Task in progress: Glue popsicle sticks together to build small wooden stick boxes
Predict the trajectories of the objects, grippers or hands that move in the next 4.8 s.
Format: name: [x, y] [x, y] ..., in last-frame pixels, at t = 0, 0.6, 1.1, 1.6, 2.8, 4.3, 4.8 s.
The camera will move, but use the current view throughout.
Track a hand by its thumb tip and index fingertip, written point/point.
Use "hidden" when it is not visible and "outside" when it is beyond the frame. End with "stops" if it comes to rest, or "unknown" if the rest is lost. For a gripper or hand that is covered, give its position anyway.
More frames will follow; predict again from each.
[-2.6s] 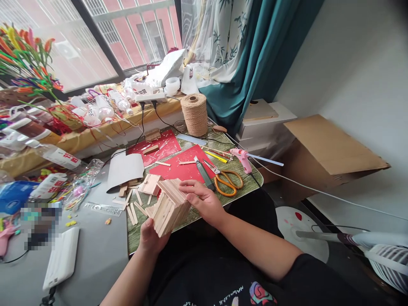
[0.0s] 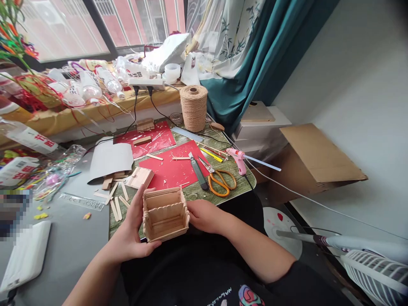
large popsicle-stick box: [165, 213] [167, 214] [151, 207] [125, 188] [173, 208] hidden hidden
left hand: [157, 242]/[143, 188] [159, 242]/[143, 187] [151, 225]/[123, 182] [117, 194]/[117, 181] [168, 245]/[142, 189] unknown

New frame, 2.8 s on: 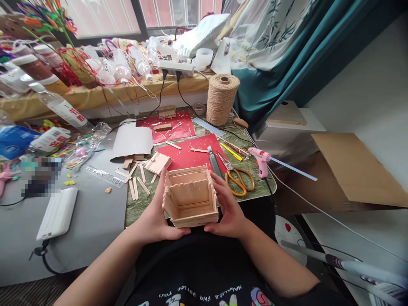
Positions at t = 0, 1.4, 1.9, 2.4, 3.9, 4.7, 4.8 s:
large popsicle-stick box: [191, 197] hidden hidden [171, 183] [186, 181] [186, 174] [182, 174]
small popsicle-stick box: [158, 163] [158, 163] [158, 163] [158, 163] [155, 162] [184, 186] [184, 183]
right hand: [203, 231]/[211, 182] [202, 179]/[202, 182] [212, 192]/[208, 190] [215, 198]/[211, 197] [212, 199]/[204, 193] [193, 187]/[190, 168] [193, 186]/[190, 168]

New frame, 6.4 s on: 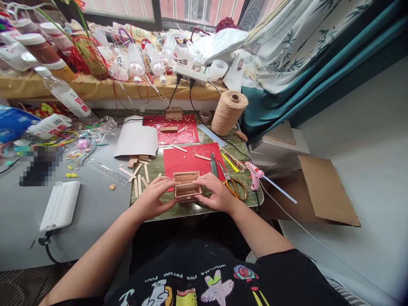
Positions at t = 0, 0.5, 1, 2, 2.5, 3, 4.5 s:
left hand: [176, 198]/[181, 184] [174, 199]/[180, 185] [175, 198]/[181, 189] [173, 198]/[179, 186] [172, 197]/[177, 185] [188, 203]/[192, 189] [189, 195]/[192, 186]
right hand: [196, 197]/[192, 183] [196, 198]/[191, 187] [197, 198]/[192, 188] [195, 201]/[192, 181] [198, 198]/[192, 184] [193, 209]/[201, 175] [192, 200]/[202, 176]

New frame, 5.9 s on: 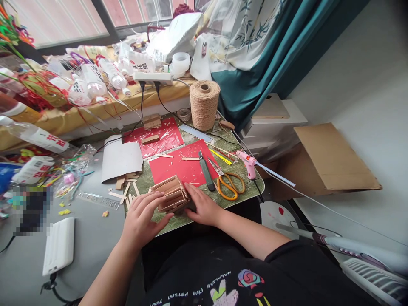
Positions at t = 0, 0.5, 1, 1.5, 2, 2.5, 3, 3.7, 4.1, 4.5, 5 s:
large popsicle-stick box: [169, 190] [165, 190] [162, 193] [159, 195] [162, 194] [162, 194] [162, 195] [161, 194] [162, 193] [164, 191] [166, 192]
small popsicle-stick box: [172, 201] [169, 201] [167, 204] [165, 205] [169, 204] [168, 205] [165, 206] stops
left hand: [168, 211]/[166, 197] [163, 210]/[161, 198] [162, 213]/[159, 199] [162, 215]/[159, 201] [161, 215]/[159, 201] [163, 215]/[160, 202] [164, 218]/[158, 199] [163, 216]/[161, 199] [162, 214]/[161, 197] [166, 215]/[140, 196] [181, 216]/[149, 204]
right hand: [187, 210]/[185, 184] [181, 208]/[172, 193] [175, 208]/[165, 200] [172, 207]/[164, 198] [175, 207]/[165, 200] [176, 205]/[162, 198] [176, 207]/[155, 207] [176, 211]/[153, 202] [177, 214]/[155, 207] [181, 210]/[179, 179] [174, 213]/[176, 179]

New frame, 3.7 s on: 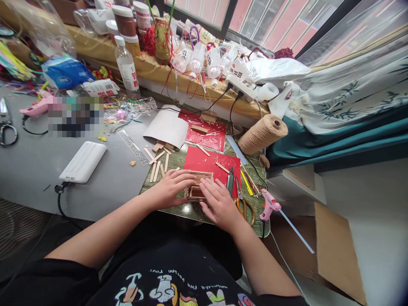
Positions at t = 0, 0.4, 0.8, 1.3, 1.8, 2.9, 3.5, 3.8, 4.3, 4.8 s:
large popsicle-stick box: [200, 181] [201, 181] [203, 180] [201, 182] [207, 190] [209, 198] stops
left hand: [188, 199]/[196, 185] [187, 197]/[198, 183] [191, 199]/[187, 171] [199, 209]/[182, 181] [193, 205]/[193, 169] [191, 216]/[196, 175] [188, 206]/[199, 181] [189, 205]/[201, 181] stops
right hand: [204, 203]/[200, 185] [203, 206]/[198, 189] [207, 204]/[225, 180] [199, 203]/[220, 177] [207, 211]/[219, 196] [199, 217]/[224, 186] [197, 215]/[221, 182] stops

